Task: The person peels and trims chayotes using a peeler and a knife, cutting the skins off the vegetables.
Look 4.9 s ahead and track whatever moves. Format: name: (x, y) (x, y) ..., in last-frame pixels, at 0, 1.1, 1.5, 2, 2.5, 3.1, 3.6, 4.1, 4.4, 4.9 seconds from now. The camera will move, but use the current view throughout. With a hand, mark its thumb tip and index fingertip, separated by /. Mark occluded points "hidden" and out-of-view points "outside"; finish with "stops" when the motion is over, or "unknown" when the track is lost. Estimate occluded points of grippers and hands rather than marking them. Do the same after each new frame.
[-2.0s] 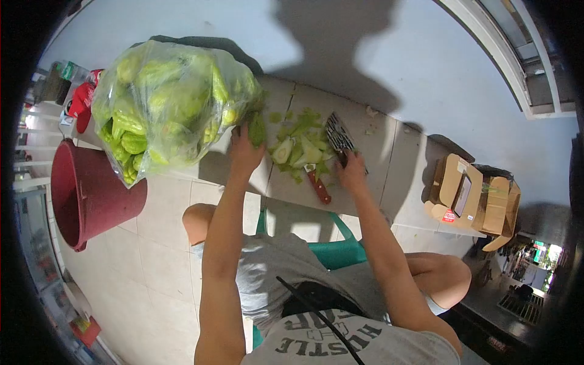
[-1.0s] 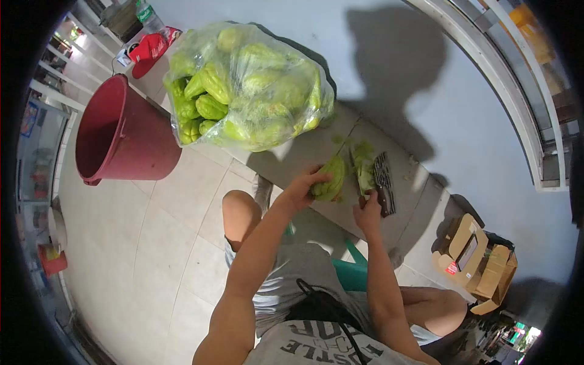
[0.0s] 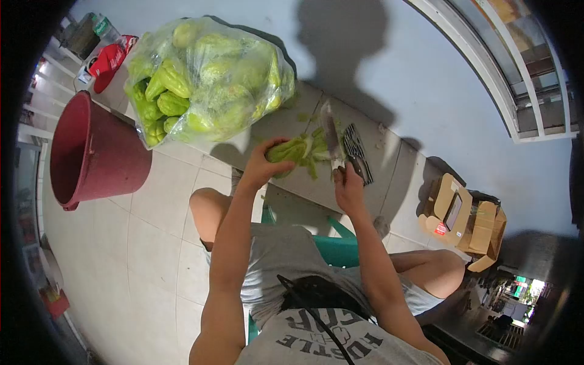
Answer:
green chayote: (286, 153) (298, 178) (297, 174) (295, 151) (300, 151) (293, 156) (298, 166) (302, 167) (300, 171) (301, 176)
large knife with reddish-brown handle: (333, 146) (314, 149) (312, 148) (312, 149) (348, 143) (330, 143) (316, 141) (321, 142) (313, 140) (302, 146)
left hand: (293, 166)/(288, 142) (298, 198)/(304, 165) (304, 189)/(303, 156) (307, 162)/(294, 136) (290, 142)/(310, 138) (279, 135)/(298, 140) (293, 142)/(302, 146) (300, 146)/(309, 150) (297, 148)/(308, 153) (299, 153)/(312, 156)
right hand: (337, 172)/(341, 170) (307, 194)/(330, 181) (308, 185)/(327, 185) (317, 168)/(330, 183) (355, 148)/(348, 173) (331, 165)/(331, 164) (297, 191)/(326, 169) (301, 190)/(329, 170) (299, 190)/(326, 167) (297, 193)/(316, 166)

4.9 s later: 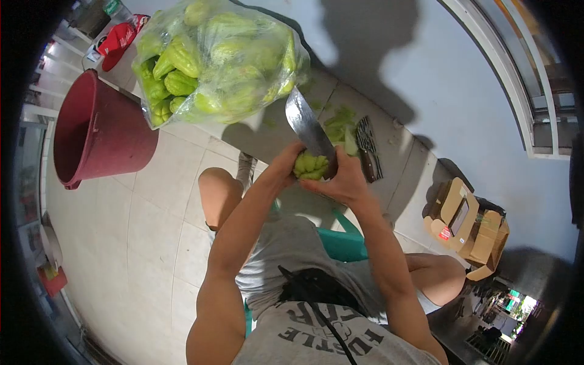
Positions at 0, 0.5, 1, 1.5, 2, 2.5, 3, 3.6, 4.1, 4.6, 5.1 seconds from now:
green chayote: (310, 166) (316, 159) (319, 149) (317, 146) (316, 144) (319, 143) (320, 140) (319, 130) (292, 137) (297, 147) (307, 155)
large knife with reddish-brown handle: (314, 135) (311, 136) (335, 123) (334, 117) (327, 119) (330, 117) (331, 123) (362, 124) (342, 144) (305, 155) (300, 155)
left hand: (310, 142)/(324, 147) (306, 135)/(320, 139) (312, 128)/(321, 131) (309, 127)/(316, 132) (307, 123)/(314, 126) (312, 123)/(318, 129) (311, 122)/(314, 127) (308, 114)/(311, 113) (280, 119)/(295, 119) (282, 128)/(297, 129) (295, 136)/(309, 138)
right hand: (305, 184)/(327, 158) (309, 174)/(326, 167) (332, 155)/(336, 167) (314, 163)/(337, 143) (318, 154)/(328, 155) (320, 150)/(335, 153) (326, 149)/(337, 161) (355, 136)/(353, 151) (339, 167)/(345, 155) (329, 172)/(335, 166) (328, 172)/(333, 163)

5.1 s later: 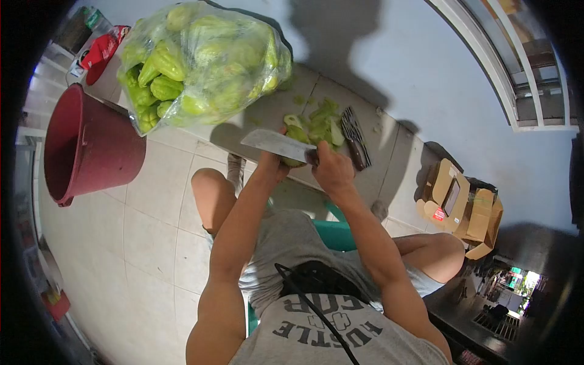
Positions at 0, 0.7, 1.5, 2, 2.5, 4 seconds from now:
green chayote: (295, 147) (289, 151) (294, 140) (291, 139) (289, 142) (283, 135)
large knife with reddish-brown handle: (288, 148) (307, 149) (331, 141) (286, 151) (318, 139) (315, 139)
left hand: (282, 129)/(296, 130) (277, 128)/(294, 133) (285, 125)/(302, 128) (275, 128)/(292, 125) (273, 131)/(291, 126) (268, 119)/(290, 117)
right hand: (317, 162)/(322, 153) (327, 165)/(334, 157) (337, 159)/(343, 151) (315, 160)/(322, 155) (333, 160)/(338, 153) (331, 162)/(338, 158)

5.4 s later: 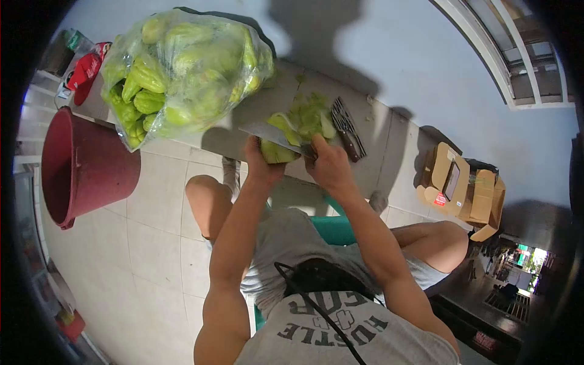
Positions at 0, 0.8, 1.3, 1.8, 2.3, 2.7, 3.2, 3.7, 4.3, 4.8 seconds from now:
green chayote: (277, 146) (275, 142) (264, 130) (271, 136) (275, 133) (280, 145) (274, 145) (269, 133) stops
large knife with reddish-brown handle: (283, 141) (303, 135) (306, 132) (270, 150) (279, 147) (287, 138) (296, 135) (323, 138) (274, 154) (284, 145)
left hand: (254, 130)/(273, 123) (259, 123)/(283, 123) (246, 118)/(269, 108) (248, 127)/(268, 123) (253, 124)/(271, 118) (256, 127)/(276, 120) (256, 127)/(276, 122) (249, 121)/(277, 113) (256, 122)/(279, 119) (256, 121)/(272, 116)
right hand: (310, 156)/(317, 148) (320, 157)/(325, 150) (323, 150)/(330, 147) (298, 150)/(308, 148) (306, 154)/(314, 148) (312, 155)/(321, 147) (318, 151)/(327, 144) (336, 151)/(340, 144) (304, 155)/(314, 153) (312, 156)/(321, 149)

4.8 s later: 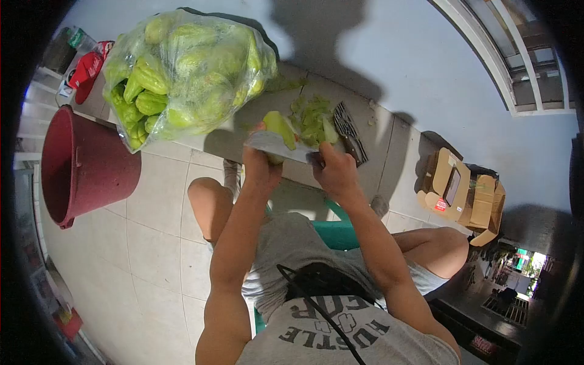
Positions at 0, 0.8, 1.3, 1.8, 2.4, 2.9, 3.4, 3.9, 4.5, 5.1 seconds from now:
green chayote: (276, 139) (287, 150) (278, 136) (280, 136) (278, 144) (285, 145) (278, 138) stops
large knife with reddish-brown handle: (287, 150) (305, 138) (328, 138) (278, 154) (323, 138) (290, 153) (313, 138) (277, 159) (291, 148) (292, 149)
left hand: (260, 126)/(276, 121) (271, 132)/(284, 130) (259, 123)/(279, 118) (263, 127)/(278, 125) (259, 131)/(276, 125) (265, 132)/(284, 127) (256, 125)/(281, 120) (261, 130)/(280, 125) (256, 134)/(273, 124) (257, 134)/(278, 124)
right hand: (315, 161)/(324, 155) (325, 159)/(330, 150) (336, 158)/(341, 152) (307, 157)/(319, 155) (333, 162)/(339, 157) (316, 159)/(324, 151) (326, 155)/(334, 149) (307, 160)/(319, 158) (316, 164)/(324, 156) (316, 160)/(326, 155)

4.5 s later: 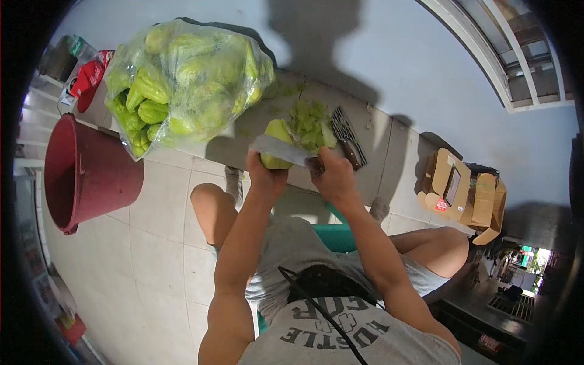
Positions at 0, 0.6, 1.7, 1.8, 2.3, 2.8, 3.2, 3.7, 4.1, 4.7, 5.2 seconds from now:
large knife with reddish-brown handle: (289, 153) (290, 154) (323, 134) (328, 123) (276, 165) (291, 147) (300, 149) (304, 145) (318, 147) (278, 159) (278, 156)
left hand: (255, 140)/(272, 131) (255, 141)/(276, 130) (264, 142)/(290, 128) (257, 140)/(285, 127) (258, 133)/(275, 130) (254, 135)/(269, 126) (260, 144)/(274, 130) (264, 138)/(281, 132) (249, 131)/(268, 122) (256, 137)/(270, 133) (263, 137)/(278, 132)
right hand: (314, 168)/(322, 160) (314, 164)/(323, 159) (327, 150)/(335, 144) (334, 150)/(340, 144) (305, 162)/(316, 159) (312, 159)/(319, 153) (312, 162)/(319, 155) (320, 164)/(325, 158) (327, 166)/(333, 162) (307, 162)/(317, 158) (308, 167)/(317, 161)

